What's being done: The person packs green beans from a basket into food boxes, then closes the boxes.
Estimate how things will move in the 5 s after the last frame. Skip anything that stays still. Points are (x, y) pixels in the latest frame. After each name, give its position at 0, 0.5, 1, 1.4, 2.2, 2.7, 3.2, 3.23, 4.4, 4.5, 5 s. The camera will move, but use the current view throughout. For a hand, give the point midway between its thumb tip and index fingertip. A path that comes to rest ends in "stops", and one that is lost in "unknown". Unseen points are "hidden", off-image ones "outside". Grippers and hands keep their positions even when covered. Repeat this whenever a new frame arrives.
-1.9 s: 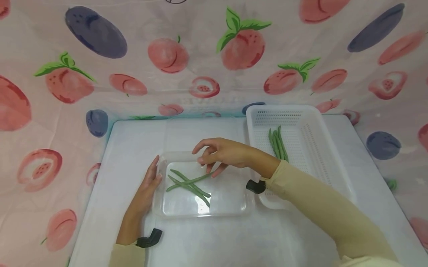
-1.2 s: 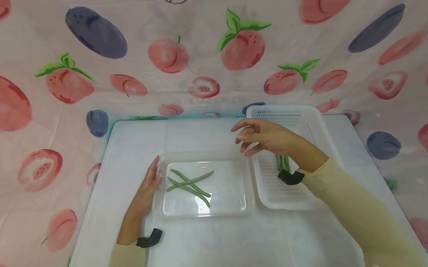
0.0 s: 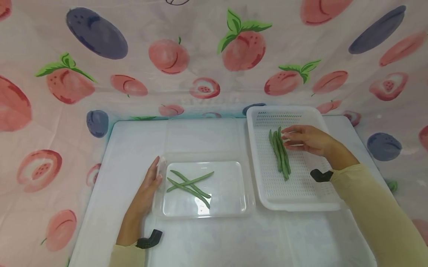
green bean: (283, 148) (283, 148) (283, 148) (282, 148) (285, 146) (286, 143) (278, 144) (278, 144) (249, 148) (246, 149) (228, 154)
right hand: (285, 135) (283, 140) (281, 144) (279, 148) (281, 147) (281, 141) (276, 141) (276, 141) (247, 148) (243, 148) (224, 154)

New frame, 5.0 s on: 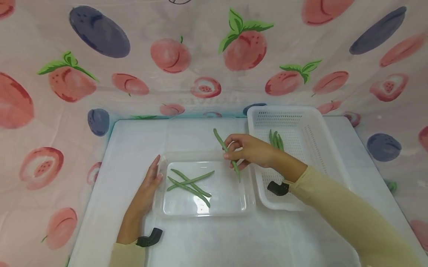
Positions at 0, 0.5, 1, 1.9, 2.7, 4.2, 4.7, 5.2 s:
green bean: (229, 153) (213, 155) (205, 159) (200, 164) (193, 180) stops
right hand: (225, 153) (209, 156) (201, 160) (197, 164) (199, 166) (269, 133) (282, 134) (284, 141)

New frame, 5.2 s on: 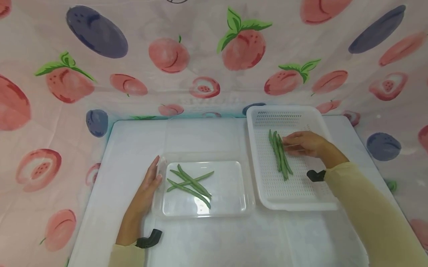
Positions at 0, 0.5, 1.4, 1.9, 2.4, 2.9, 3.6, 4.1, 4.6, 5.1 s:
green bean: (284, 156) (284, 156) (284, 155) (285, 154) (288, 151) (282, 148) (270, 150) (256, 153) (241, 157) (227, 160)
right hand: (283, 141) (281, 145) (280, 149) (284, 146) (283, 142) (278, 138) (263, 143) (249, 146) (233, 150) (220, 154)

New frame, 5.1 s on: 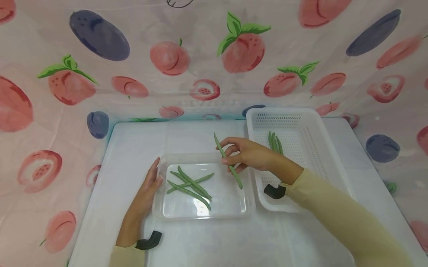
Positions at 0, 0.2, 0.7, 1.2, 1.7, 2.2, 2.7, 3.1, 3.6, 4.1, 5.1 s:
green bean: (227, 161) (223, 162) (214, 164) (205, 165) (200, 168) (198, 168) (184, 187) stops
right hand: (220, 156) (216, 157) (207, 159) (198, 160) (193, 162) (191, 162) (191, 164) (197, 159) (224, 141) (262, 132) (284, 138)

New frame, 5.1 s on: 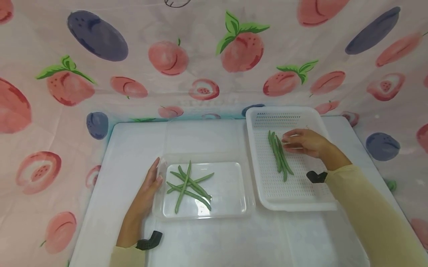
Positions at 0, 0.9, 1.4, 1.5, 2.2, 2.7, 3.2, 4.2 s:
green bean: (283, 156) (283, 156) (280, 158) (280, 158) (282, 157) (282, 155) (281, 154) (252, 152)
right hand: (284, 138) (280, 145) (275, 150) (274, 151) (277, 148) (276, 144) (273, 141) (245, 145)

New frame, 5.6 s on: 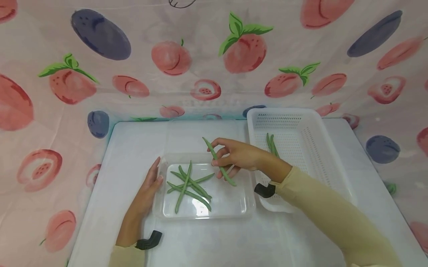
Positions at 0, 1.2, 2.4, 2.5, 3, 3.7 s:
green bean: (218, 162) (206, 164) (187, 189) stops
right hand: (211, 157) (200, 159) (202, 160) (204, 159) (225, 148) (263, 138)

